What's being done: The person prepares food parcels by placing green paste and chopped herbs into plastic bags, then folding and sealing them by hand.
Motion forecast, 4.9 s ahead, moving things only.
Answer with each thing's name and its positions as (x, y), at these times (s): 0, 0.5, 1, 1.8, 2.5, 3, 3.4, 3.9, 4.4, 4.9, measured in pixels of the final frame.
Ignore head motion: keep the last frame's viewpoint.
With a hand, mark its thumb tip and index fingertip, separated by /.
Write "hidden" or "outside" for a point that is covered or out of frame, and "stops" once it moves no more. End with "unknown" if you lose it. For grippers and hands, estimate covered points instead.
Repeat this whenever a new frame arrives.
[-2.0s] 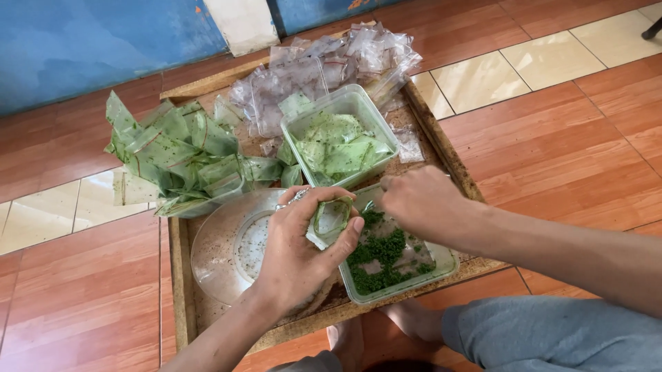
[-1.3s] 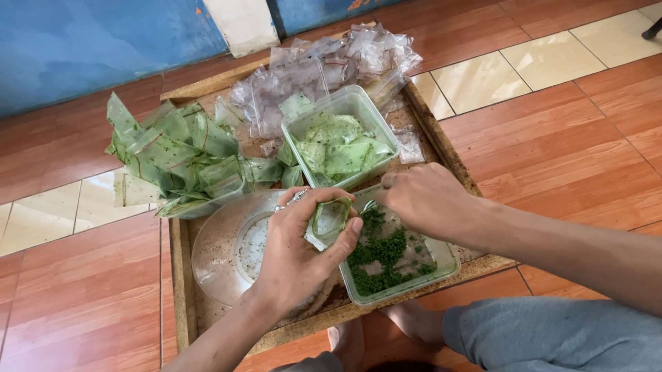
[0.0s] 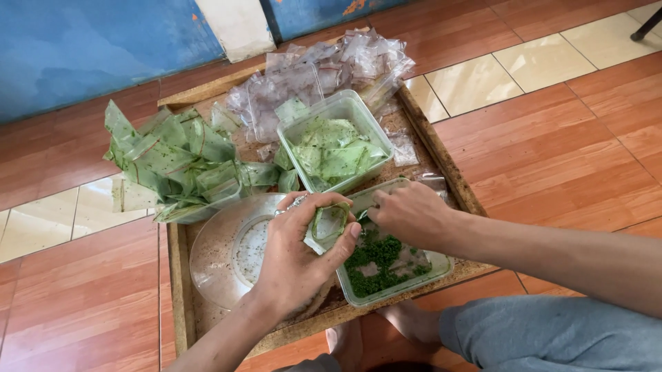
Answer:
white plastic spoon: (367, 213) (368, 205) (364, 209) (363, 207) (362, 204) (364, 206) (366, 208) (368, 210) (381, 201) (387, 198)
right hand: (378, 219)/(385, 214) (380, 222)/(384, 211) (374, 222)/(380, 214) (378, 213)/(376, 206) (376, 211)/(377, 209) (384, 202)/(397, 213) (376, 203)/(388, 208) (379, 215)/(388, 212) (405, 201)/(408, 213) (353, 226)/(369, 223)

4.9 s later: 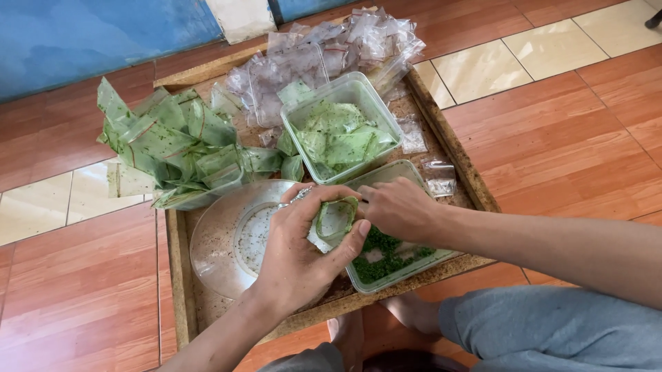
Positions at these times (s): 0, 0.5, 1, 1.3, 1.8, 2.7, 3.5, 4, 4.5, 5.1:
white plastic spoon: (394, 187) (401, 183) (410, 178) (424, 160) (408, 175) (419, 171) (396, 210) (396, 213) (415, 190) (429, 158)
small green-stained plastic bag: (334, 222) (333, 222) (340, 210) (360, 207) (365, 210) (311, 190) (351, 230) (356, 233) (359, 230) (381, 217)
left hand: (366, 223)/(358, 199) (366, 224)/(359, 201) (373, 215)/(363, 194) (393, 216)/(380, 193) (401, 213)/(388, 194) (348, 196)/(338, 166) (382, 243)/(380, 211) (388, 246)/(384, 216) (389, 240)/(387, 210) (417, 226)/(404, 211)
right hand: (357, 216)/(373, 213) (383, 210)/(372, 222) (411, 183)/(411, 189) (427, 165)/(417, 158) (413, 182)/(403, 170) (427, 177)/(425, 180) (410, 204)/(404, 199) (417, 196)/(414, 210) (410, 190)/(405, 187) (435, 167)/(425, 154)

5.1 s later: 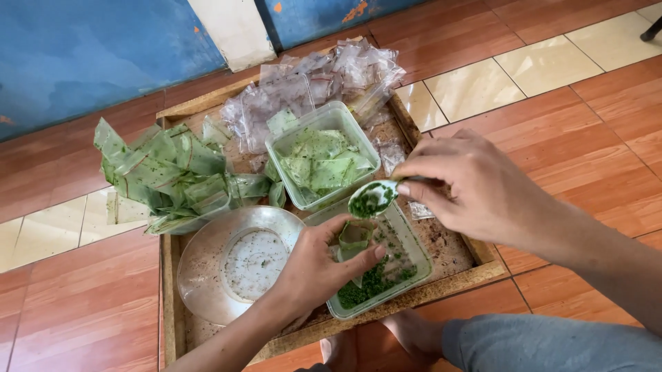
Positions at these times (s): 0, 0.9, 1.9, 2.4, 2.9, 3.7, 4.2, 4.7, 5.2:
white plastic spoon: (399, 186) (387, 157) (380, 224) hidden hidden (388, 215) (376, 191) (362, 197) (369, 158)
small green-stained plastic bag: (355, 243) (326, 241) (297, 258) (319, 255) (327, 236) (297, 220) (338, 243) (330, 242) (306, 237)
left hand: (386, 253)/(379, 237) (353, 251)/(353, 224) (324, 267)/(332, 235) (349, 264)/(353, 233) (362, 244)/(360, 217) (330, 230)/(321, 184) (368, 247)/(356, 232) (356, 248)/(339, 190) (329, 250)/(321, 184)
right hand: (405, 195)/(395, 181) (390, 165)/(385, 147) (394, 226)/(379, 217) (383, 235)/(385, 236) (383, 261)/(365, 235) (386, 219)/(385, 221) (381, 196)/(370, 184) (367, 205)/(357, 191) (374, 167)/(370, 150)

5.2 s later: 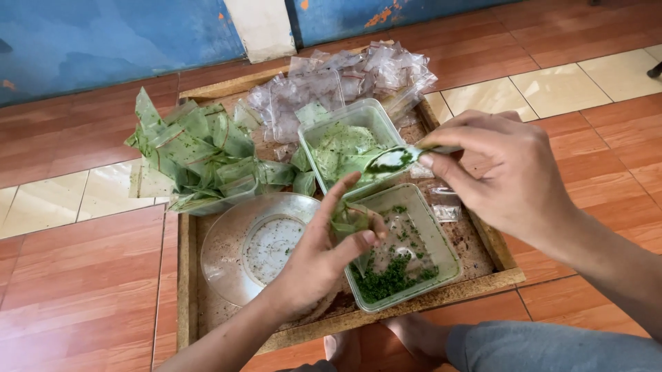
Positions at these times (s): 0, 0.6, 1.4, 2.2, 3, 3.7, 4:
white plastic spoon: (422, 153) (437, 159) (400, 223) (389, 250) (414, 230) (430, 184) (398, 206)
small green-stained plastic bag: (350, 225) (331, 238) (340, 234) (323, 241) (356, 243) (354, 232) (366, 232)
left hand: (378, 239)/(364, 175) (346, 213)/(345, 159) (379, 241)/(379, 215) (363, 252)/(357, 209) (355, 204)/(368, 180) (390, 251)/(358, 178) (403, 255)/(367, 173)
right hand: (426, 162)/(425, 145) (437, 170)/(432, 150) (420, 222)/(403, 221) (389, 243)/(379, 243) (414, 228)/(406, 225) (434, 189)/(424, 180) (408, 211)/(396, 198)

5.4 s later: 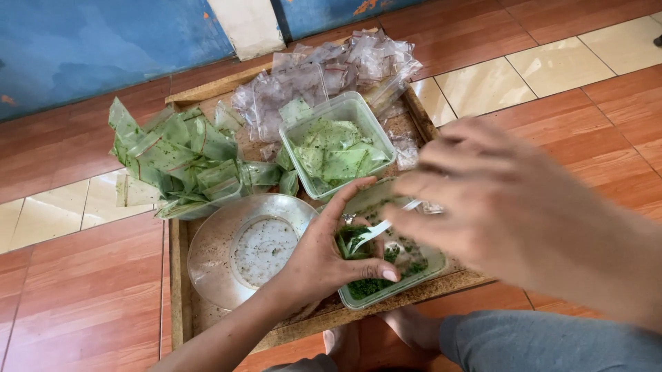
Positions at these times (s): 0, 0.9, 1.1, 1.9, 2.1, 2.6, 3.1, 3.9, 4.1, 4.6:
white plastic spoon: (383, 225) (400, 160) (414, 169) (394, 233) (384, 218) (374, 210) (388, 205) (420, 191) (412, 190) (403, 209)
small green-stained plastic bag: (354, 244) (315, 232) (269, 220) (293, 233) (275, 255) stops
left hand: (396, 276)/(375, 177) (355, 255)/(326, 164) (297, 222)/(265, 148) (335, 256)/(318, 188) (317, 236)/(305, 178) (297, 239)/(278, 200) (274, 245)/(263, 214) (294, 235)/(286, 207) (298, 238)/(289, 206) (324, 298)/(322, 230)
right hand: (432, 222)/(388, 216) (446, 159)/(458, 149) (436, 174)/(429, 164) (400, 228)/(392, 219) (398, 214)/(388, 202) (390, 205)/(383, 192) (405, 199)/(402, 191) (454, 181)/(444, 176) (443, 187)/(433, 182) (430, 211)/(422, 194)

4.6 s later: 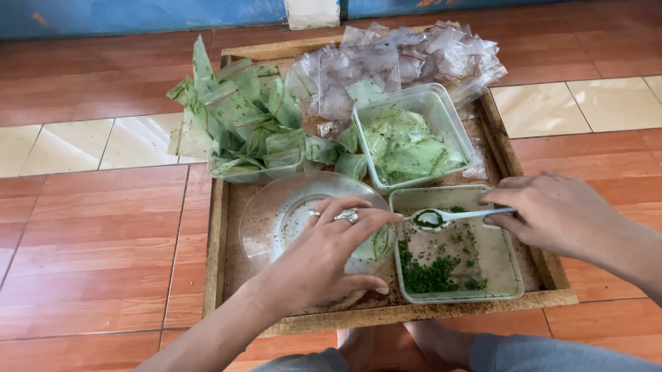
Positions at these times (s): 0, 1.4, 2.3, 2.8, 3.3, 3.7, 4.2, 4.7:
small green-stained plastic bag: (374, 245) (277, 113) (232, 84) hidden hidden hidden hidden hidden
left hand: (388, 292)/(399, 221) (269, 124)/(206, 45) (247, 90)/(227, 29) (412, 202)/(436, 169) (432, 298)/(454, 268) (424, 307)/(451, 282) (433, 308)/(457, 284) (464, 311)/(482, 287)
right hand: (490, 223)/(482, 203) (502, 210)/(490, 191) (504, 209)/(486, 176) (474, 194)/(465, 169) (438, 186)/(440, 162) (427, 171)/(428, 150) (435, 164)/(435, 144) (423, 175)/(422, 160)

